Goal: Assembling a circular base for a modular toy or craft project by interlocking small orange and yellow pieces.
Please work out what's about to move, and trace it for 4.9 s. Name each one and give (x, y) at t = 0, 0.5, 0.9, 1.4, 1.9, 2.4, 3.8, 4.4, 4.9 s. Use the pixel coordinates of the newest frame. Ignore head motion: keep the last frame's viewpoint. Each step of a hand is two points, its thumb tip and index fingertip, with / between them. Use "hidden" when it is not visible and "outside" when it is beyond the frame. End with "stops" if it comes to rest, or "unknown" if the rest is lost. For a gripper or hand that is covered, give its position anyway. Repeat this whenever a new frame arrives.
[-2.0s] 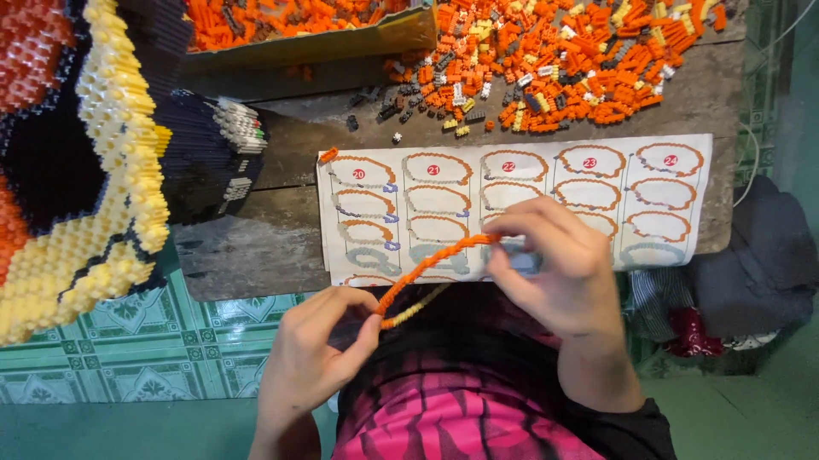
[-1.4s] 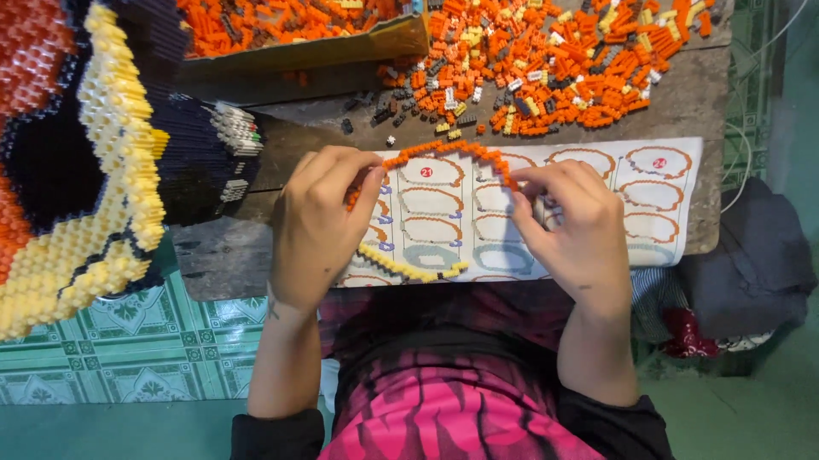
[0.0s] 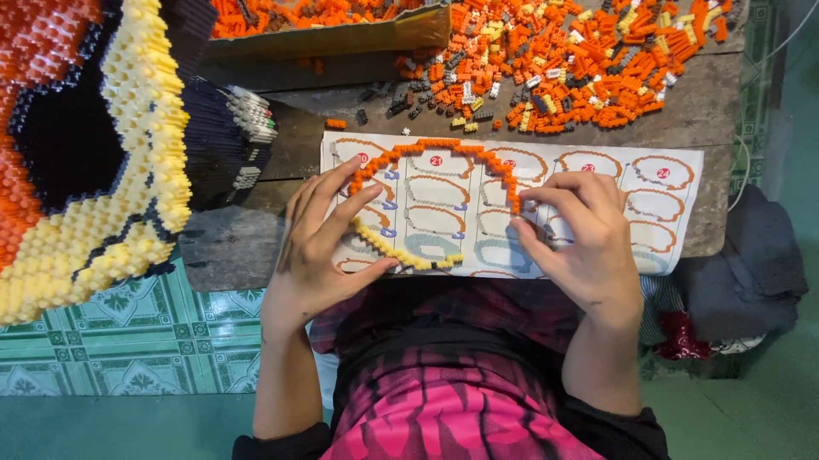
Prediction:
left hand: (396, 256)/(379, 188) (388, 269)/(369, 198) (399, 271)/(382, 197) (393, 242)/(377, 189) (390, 237)/(380, 193) (389, 235)/(377, 191) (364, 207)/(362, 186) stops
right hand: (514, 218)/(526, 197) (537, 208)/(536, 186) (534, 208)/(534, 186) (527, 210)/(531, 185) (526, 208)/(530, 185) (522, 215)/(529, 193) (522, 137)/(528, 116) (536, 122)/(545, 122) (555, 192)/(557, 186)

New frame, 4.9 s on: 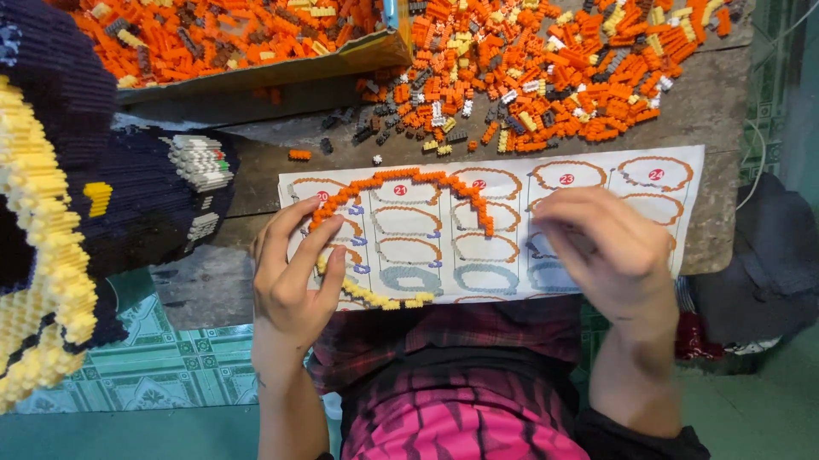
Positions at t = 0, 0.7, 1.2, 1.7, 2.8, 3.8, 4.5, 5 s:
left hand: (335, 242)/(337, 218) (335, 241)/(340, 218) (337, 237)/(343, 209) (408, 275)/(410, 247) (500, 292)/(514, 252) (499, 293)/(503, 242) (497, 297)/(491, 238) (497, 297)/(485, 237)
right hand: (536, 218)/(537, 213) (500, 228)/(501, 220) (504, 224)/(499, 215) (506, 220)/(497, 208) (509, 222)/(515, 221) (515, 220)/(512, 215) (505, 231)/(507, 228) (503, 238)/(509, 238)

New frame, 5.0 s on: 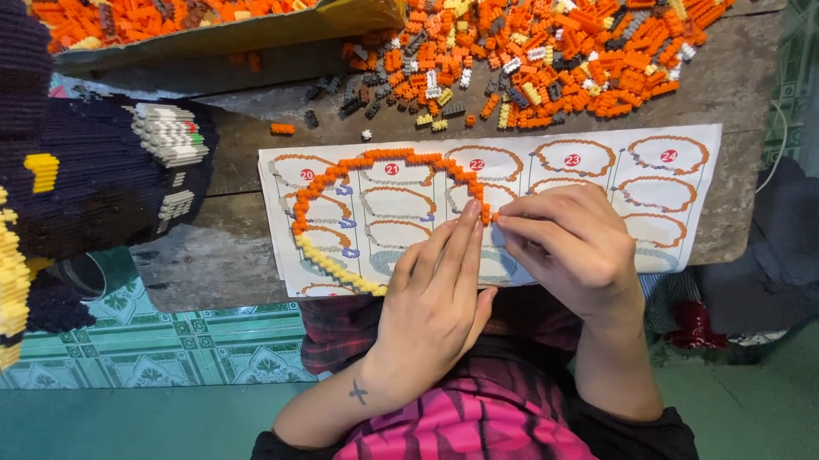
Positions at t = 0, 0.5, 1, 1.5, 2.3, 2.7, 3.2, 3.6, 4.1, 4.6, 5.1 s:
long orange brick: (282, 128) (282, 128) (282, 128) (282, 128) (282, 128) (282, 128) (282, 128) (282, 131) (444, 289) (498, 298) (500, 266)
left hand: (492, 287)/(481, 223) (490, 287)/(480, 223) (489, 284)/(480, 223) (489, 283)/(481, 222) (479, 303)/(478, 261) outside (513, 386)/(508, 374) (281, 142)/(281, 119) (447, 298)/(438, 285) (497, 307)/(492, 286) (475, 259)/(481, 236)
right hand: (499, 224)/(506, 225) (495, 224)/(502, 228) (497, 223)/(505, 229) (497, 227)/(497, 226) (494, 222)/(498, 215) (492, 228)/(498, 220) (498, 223)/(498, 212) (491, 223)/(488, 203) (501, 266)/(498, 255) (501, 297)/(502, 277) (516, 247)/(511, 246)

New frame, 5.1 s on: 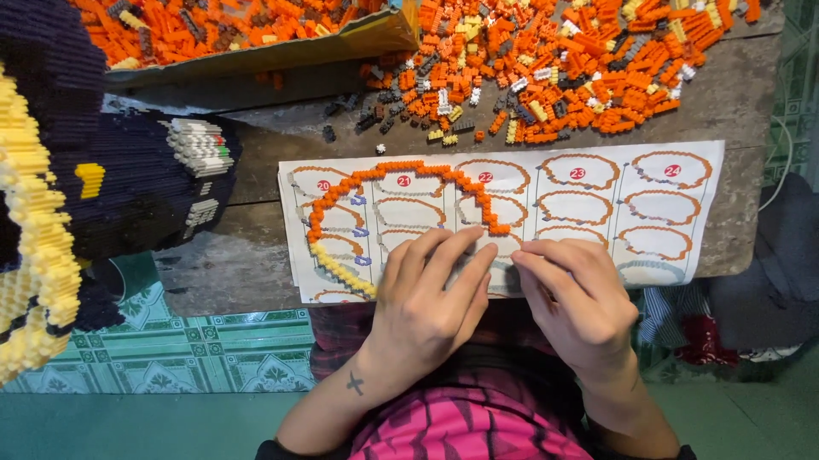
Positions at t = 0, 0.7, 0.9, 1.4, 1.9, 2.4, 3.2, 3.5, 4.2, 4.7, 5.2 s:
long orange brick: (508, 275) (509, 238) (506, 235) stops
left hand: (484, 268)/(489, 246) (483, 255)/(496, 223) stops
right hand: (524, 257)/(519, 256) (514, 240)/(515, 243) (507, 236)/(511, 240) (506, 235)/(508, 242) (507, 234)/(508, 245) (506, 234)/(508, 246) (505, 235)/(508, 246) (506, 233)/(507, 245) (505, 235)/(509, 245) (505, 235)/(509, 241) (501, 261)/(501, 241)

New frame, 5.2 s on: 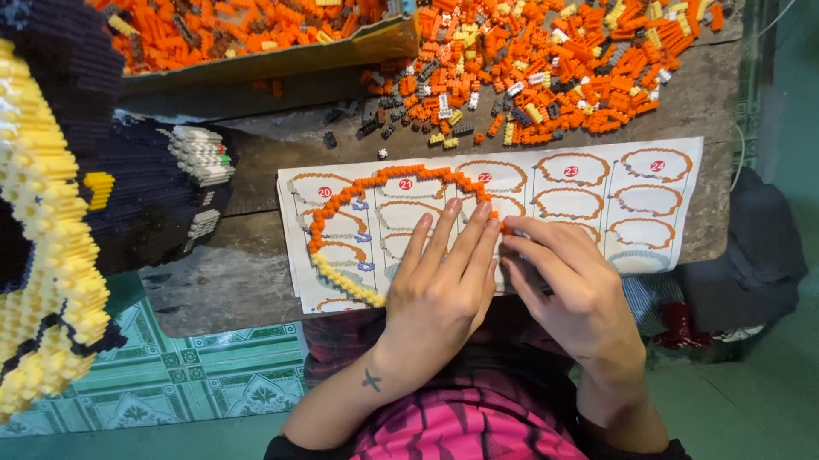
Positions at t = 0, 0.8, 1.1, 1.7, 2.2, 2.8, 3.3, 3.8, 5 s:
curved orange and yellow brick chain: (384, 172) (378, 174) (365, 168) (344, 153) (346, 152) (363, 145) (359, 146) stops
tiny orange brick: (479, 138) (479, 138) (479, 138) hidden hidden hidden hidden (467, 251) (466, 254)
left hand: (491, 261)/(499, 221) (309, 224)/(306, 206) (294, 212)/(295, 194) (461, 149)/(459, 152) (459, 124)/(466, 132) (452, 269)/(451, 261) (448, 252)/(447, 248) (453, 253)/(459, 246) (458, 255)/(457, 248)
right hand: (506, 257)/(506, 238) (493, 263)/(502, 270) (477, 267)/(486, 270) (485, 259)/(488, 246) (486, 256)/(492, 250) (479, 262)/(488, 251) (475, 257)/(483, 253) stops

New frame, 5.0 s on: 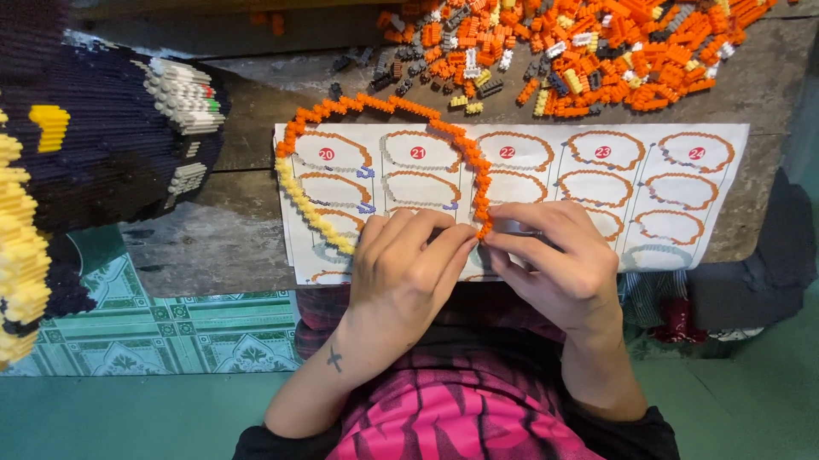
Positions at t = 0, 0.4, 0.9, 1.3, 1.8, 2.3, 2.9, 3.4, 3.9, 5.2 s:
curved orange and yellow brick chain: (363, 100) (363, 100) (361, 99) (356, 110) (442, 134) (447, 134) (357, 105) (357, 105) (357, 105) (349, 108)
short orange brick: hidden hidden hidden hidden hidden (438, 23) (461, 169) (481, 296) (498, 284) (486, 231)
small metal tool: hidden hidden hidden hidden hidden hidden hidden (519, 281) (496, 275) hidden
left hand: (469, 236)/(469, 229) (471, 237)/(469, 228) (471, 237)/(471, 231) (475, 241)/(475, 238) (402, 55)/(407, 67) (398, 60)/(414, 88) (462, 189)/(456, 183) (473, 305)/(472, 294) (485, 291)/(482, 276) (479, 264)/(482, 238)
right hand: (491, 238)/(491, 240) (487, 238)/(493, 240) (487, 239)/(490, 243) (500, 234)/(486, 243) (488, 242)/(492, 243) (490, 240)/(494, 240) (508, 234)/(511, 221) (501, 301)/(495, 284) (509, 287)/(510, 282) (495, 235)/(499, 231)

